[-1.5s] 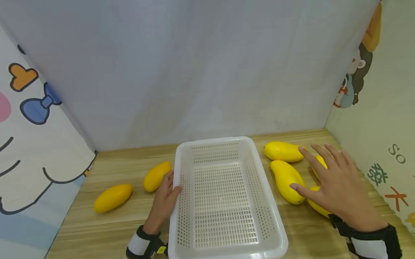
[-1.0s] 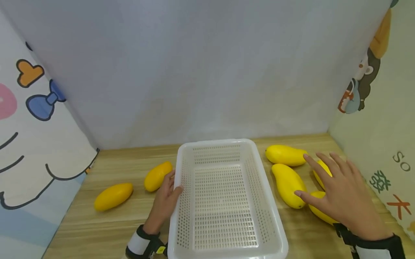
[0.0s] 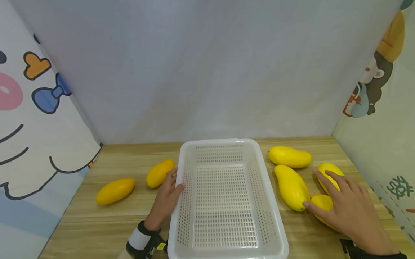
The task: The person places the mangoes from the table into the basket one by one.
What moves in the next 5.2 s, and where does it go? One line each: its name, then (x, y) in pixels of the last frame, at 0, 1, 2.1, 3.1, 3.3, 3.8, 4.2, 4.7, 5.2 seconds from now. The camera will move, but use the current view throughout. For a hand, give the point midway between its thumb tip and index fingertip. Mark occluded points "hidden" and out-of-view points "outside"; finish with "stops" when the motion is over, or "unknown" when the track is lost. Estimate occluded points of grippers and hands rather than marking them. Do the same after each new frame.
right hand: (300, 184) (301, 193) (301, 196) (303, 200) (303, 201) (304, 204) (304, 203) (305, 200) (306, 197)

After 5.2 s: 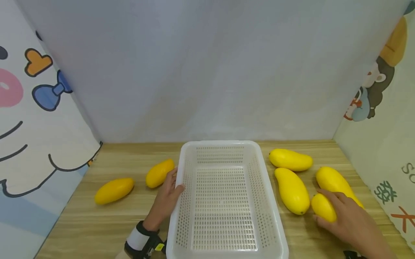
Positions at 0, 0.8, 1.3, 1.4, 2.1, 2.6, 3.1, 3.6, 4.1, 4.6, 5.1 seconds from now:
large yellow mango: (337, 215) (335, 206) (329, 202) (327, 201) (312, 196) (302, 191) (282, 188) (260, 187) (246, 179) (233, 175) (227, 172)
right hand: (306, 200) (301, 193) (297, 191) (295, 190) (281, 185) (272, 180) (252, 181) (232, 182) (220, 176) (209, 173) (204, 170)

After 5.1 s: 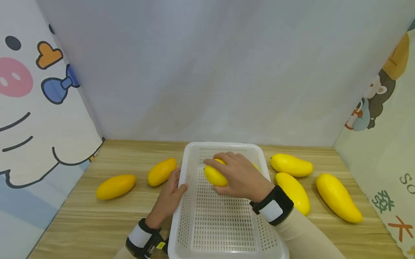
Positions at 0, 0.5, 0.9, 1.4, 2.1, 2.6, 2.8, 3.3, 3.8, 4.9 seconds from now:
large yellow mango: (231, 173) (222, 168) (222, 167) (218, 168) (215, 169) stops
right hand: (207, 171) (199, 167) (200, 165) (196, 168) (194, 168) (194, 169) (194, 169) (195, 170) (195, 169) (193, 164)

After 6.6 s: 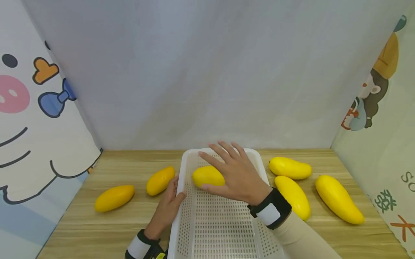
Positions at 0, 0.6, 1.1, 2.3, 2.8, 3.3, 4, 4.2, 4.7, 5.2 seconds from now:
right hand: (199, 166) (214, 166) (231, 167) (252, 171) (258, 171) (260, 171) (279, 164) (282, 164) (281, 172) (281, 179)

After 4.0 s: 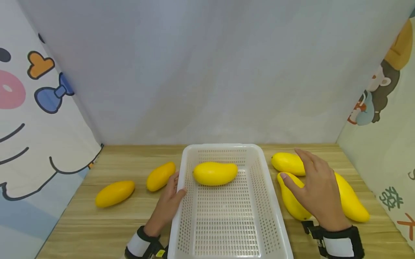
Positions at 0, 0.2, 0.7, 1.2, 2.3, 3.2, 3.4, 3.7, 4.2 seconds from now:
large yellow mango: (294, 196) (294, 196) (294, 196) (294, 196) (290, 196) (291, 193) (293, 192) (295, 190) (301, 188)
right hand: (282, 161) (285, 161) (283, 169) (283, 176) (279, 179) (280, 178) (282, 177) (284, 176) (289, 173)

